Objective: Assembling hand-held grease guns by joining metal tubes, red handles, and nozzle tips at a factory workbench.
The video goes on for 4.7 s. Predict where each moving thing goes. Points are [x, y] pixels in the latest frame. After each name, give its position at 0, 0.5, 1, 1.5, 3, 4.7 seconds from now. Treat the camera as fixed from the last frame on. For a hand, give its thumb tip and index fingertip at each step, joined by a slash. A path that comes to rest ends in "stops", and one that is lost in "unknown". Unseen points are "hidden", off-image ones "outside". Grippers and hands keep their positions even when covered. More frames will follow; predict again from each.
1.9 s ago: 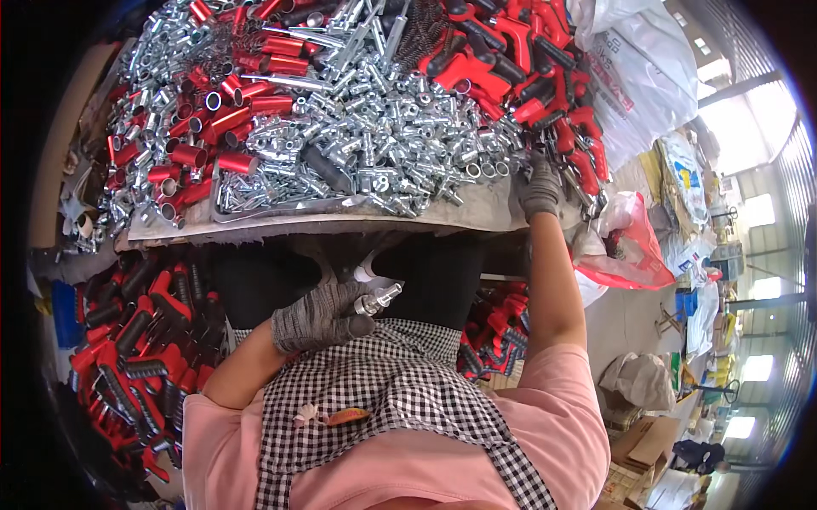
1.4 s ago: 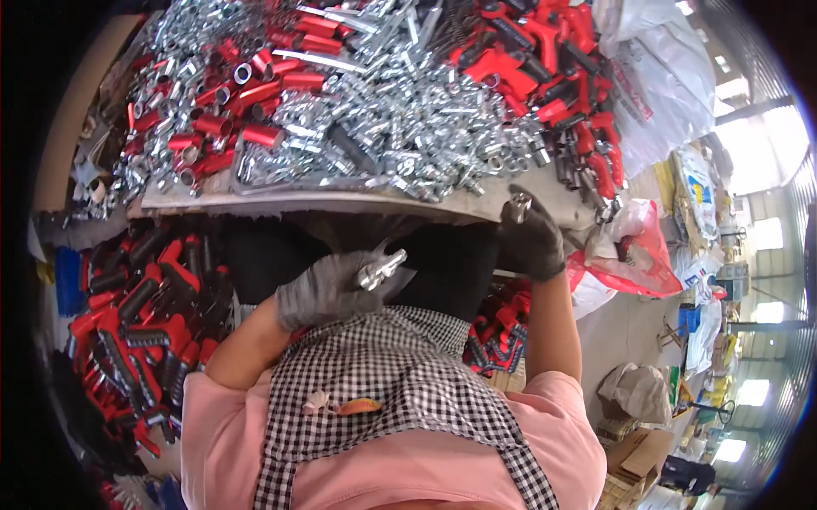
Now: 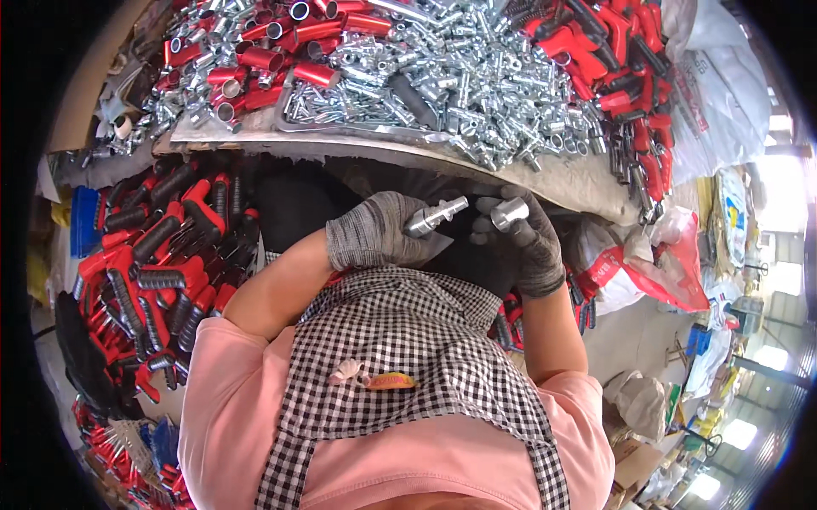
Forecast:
grease gun with red handle and steel barrel: [425, 221] [402, 249] [400, 254] [406, 261] [445, 229] hidden
silver threaded collar cap: [509, 213] [427, 242] [433, 242] [430, 252] hidden hidden
left hand: [436, 256]/[434, 239] [415, 283]/[416, 249] [422, 285]/[418, 250] [421, 292]/[439, 244] [417, 212]/[425, 215] [408, 249]/[407, 242]
right hand: [526, 227]/[506, 187] [450, 250]/[423, 226] [439, 252]/[422, 167] [434, 257]/[421, 191] [447, 237]/[436, 230] [398, 203]/[385, 214]

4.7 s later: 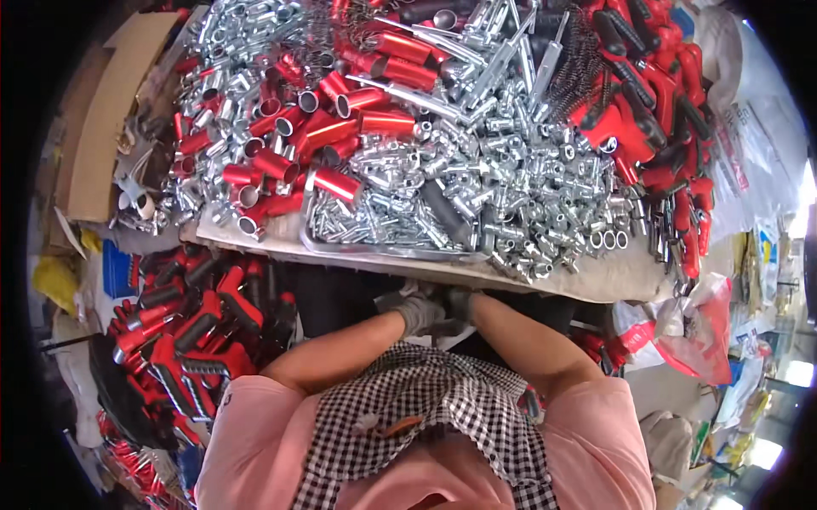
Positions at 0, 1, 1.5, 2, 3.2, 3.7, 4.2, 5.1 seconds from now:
grease gun with red handle and steel barrel: hidden [453, 347] [575, 409] [529, 379] [528, 363] hidden hidden hidden
silver threaded collar cap: hidden [411, 314] [528, 362] hidden hidden hidden hidden hidden
left hand: [442, 321]/[441, 311] [400, 270]/[407, 286] [515, 347]/[542, 305] [499, 365]/[497, 355] [472, 371]/[475, 361] [476, 369]/[473, 358] [459, 328]/[461, 309] [486, 332]/[500, 259]
right hand: [432, 273]/[419, 283] [485, 389]/[471, 362] [591, 443]/[587, 408] [542, 374]/[554, 365] [523, 373]/[535, 358] [532, 376]/[536, 362] [531, 378]/[539, 361] [467, 344]/[446, 296]

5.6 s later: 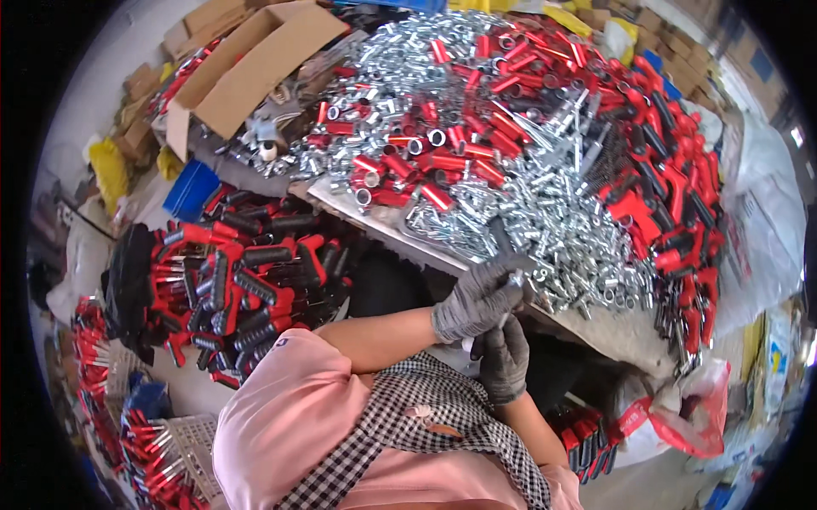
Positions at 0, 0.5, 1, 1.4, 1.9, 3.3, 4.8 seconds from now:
steel barrel tube: [511, 296] [504, 288] [482, 287] [471, 295] [440, 295] [523, 328] [593, 381]
short steel bushing: hidden hidden hidden [350, 206] [412, 268] [508, 297] [593, 361]
left hand: [517, 294]/[529, 267] [468, 269]/[482, 224] [373, 225]/[354, 189] [348, 205]/[345, 194] [414, 287]/[419, 269] [500, 287]/[505, 267] [654, 337]/[667, 331]
right hand: [498, 331]/[487, 312] [488, 309]/[483, 292] [472, 315]/[476, 295] [461, 323]/[466, 300] [459, 330]/[460, 310] [529, 353]/[534, 336] [588, 402]/[592, 390]

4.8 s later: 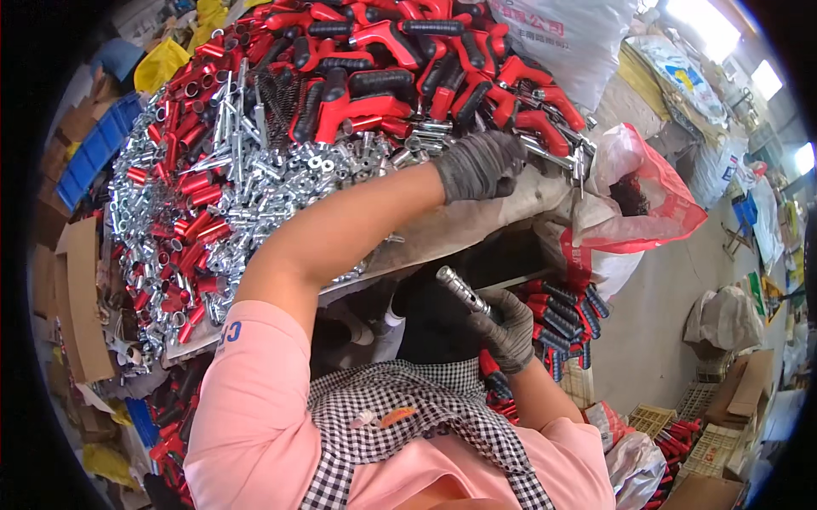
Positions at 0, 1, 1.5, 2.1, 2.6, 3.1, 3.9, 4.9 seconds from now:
steel barrel tube: [465, 292] [307, 380] [316, 342] [314, 346] [311, 353] [317, 384] [318, 387] [317, 327]
thin steel pin: hidden hidden hidden hidden [238, 323] [293, 374] hidden hidden
short steel bushing: [446, 274] [334, 324] [291, 342] [285, 344] [284, 351] hidden hidden hidden
left hand: [506, 182]/[516, 163] [284, 382]/[293, 374] [233, 297]/[232, 279] [230, 293]/[225, 281] [236, 329]/[237, 319] [265, 364]/[265, 362] [315, 402]/[305, 378] [216, 227]/[223, 192]
right hand: [473, 319]/[477, 296] [322, 401]/[311, 363] [329, 363]/[333, 341] [324, 369]/[332, 346] [323, 376]/[332, 358] [330, 401]/[319, 356] [346, 395]/[327, 370] [339, 362]/[334, 325]

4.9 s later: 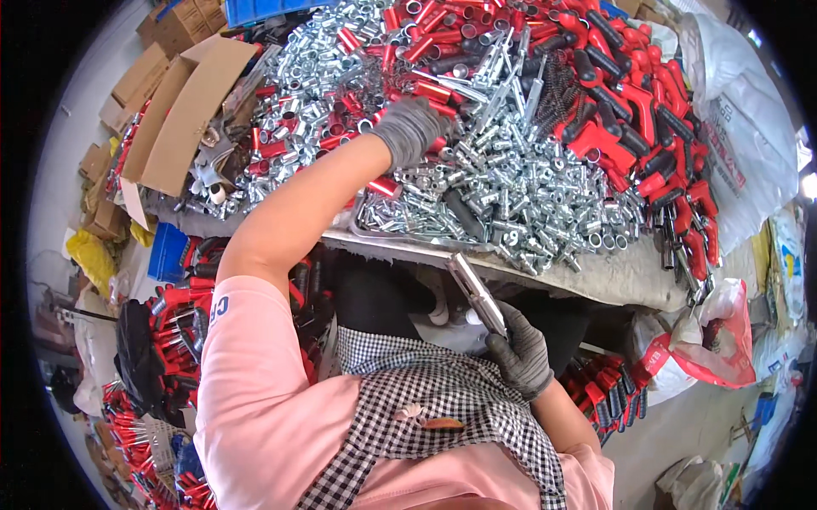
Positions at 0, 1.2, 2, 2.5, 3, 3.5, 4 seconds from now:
steel barrel tube: [479, 296] [433, 349] [442, 298] [434, 300] [426, 302] [419, 303] [402, 373]
red metal sleeve: [431, 138] [446, 293] [474, 290] [487, 304] [476, 309] [470, 316] [458, 374]
black coil spring: hidden [569, 163] [504, 280] [517, 294] [508, 299] [511, 323] hidden
red and black pistol-grip handle: hidden hidden hidden [727, 243] [708, 234] [557, 336] [516, 357]
left hand: [414, 145]/[440, 120] [438, 303]/[460, 278] [473, 309]/[478, 276] [490, 332]/[489, 309] [481, 331]/[476, 310] [448, 319]/[454, 295] [434, 400]/[438, 386]
right hand: [486, 338]/[490, 303] [553, 172]/[572, 169] [523, 284]/[512, 270] [620, 254]/[625, 235] [700, 243]/[718, 240] [552, 362]/[550, 320] [514, 391]/[486, 384]

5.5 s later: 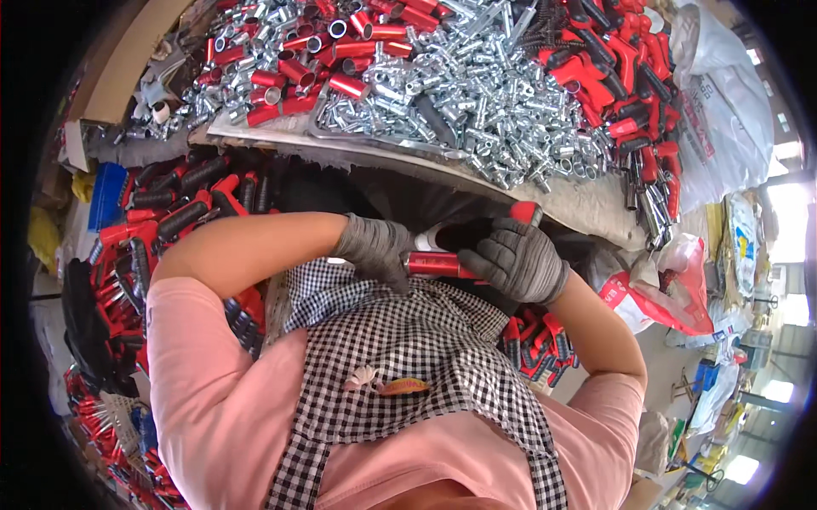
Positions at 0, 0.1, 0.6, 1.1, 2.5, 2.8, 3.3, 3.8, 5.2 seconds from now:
steel barrel tube: [370, 260] [387, 241] [352, 183] [332, 145] [393, 212] [401, 220] [425, 201] [435, 231] [406, 250]
red metal sleeve: [433, 264] [427, 251] [404, 217] [404, 187] hidden hidden hidden hidden hidden
red and black pistol-grip handle: [504, 245] [476, 265] [435, 257] [438, 219] [308, 267] [354, 249] [398, 229] [359, 259] hidden
steel nozzle tip: hidden hidden hidden hidden [410, 195] [421, 212] [436, 198] [468, 224] [459, 237]
silver threaded collar cap: hidden hidden hidden hidden hidden [607, 159] [598, 185] [520, 208] [413, 234]
left hand: [404, 269]/[405, 247] [396, 265]/[399, 246] [384, 193]/[382, 180] [338, 180]/[320, 134] [398, 232]/[410, 210] [429, 235]/[451, 195] [436, 218]/[428, 214] [438, 261]/[442, 234] [416, 272]/[420, 246]
right hand: [480, 277]/[460, 257] [466, 282]/[454, 254] [444, 275]/[421, 228] [450, 251]/[433, 175] [409, 223]/[403, 194] [425, 224]/[414, 206] [588, 192]/[600, 176] [524, 210]/[531, 185] [438, 253]/[443, 178]

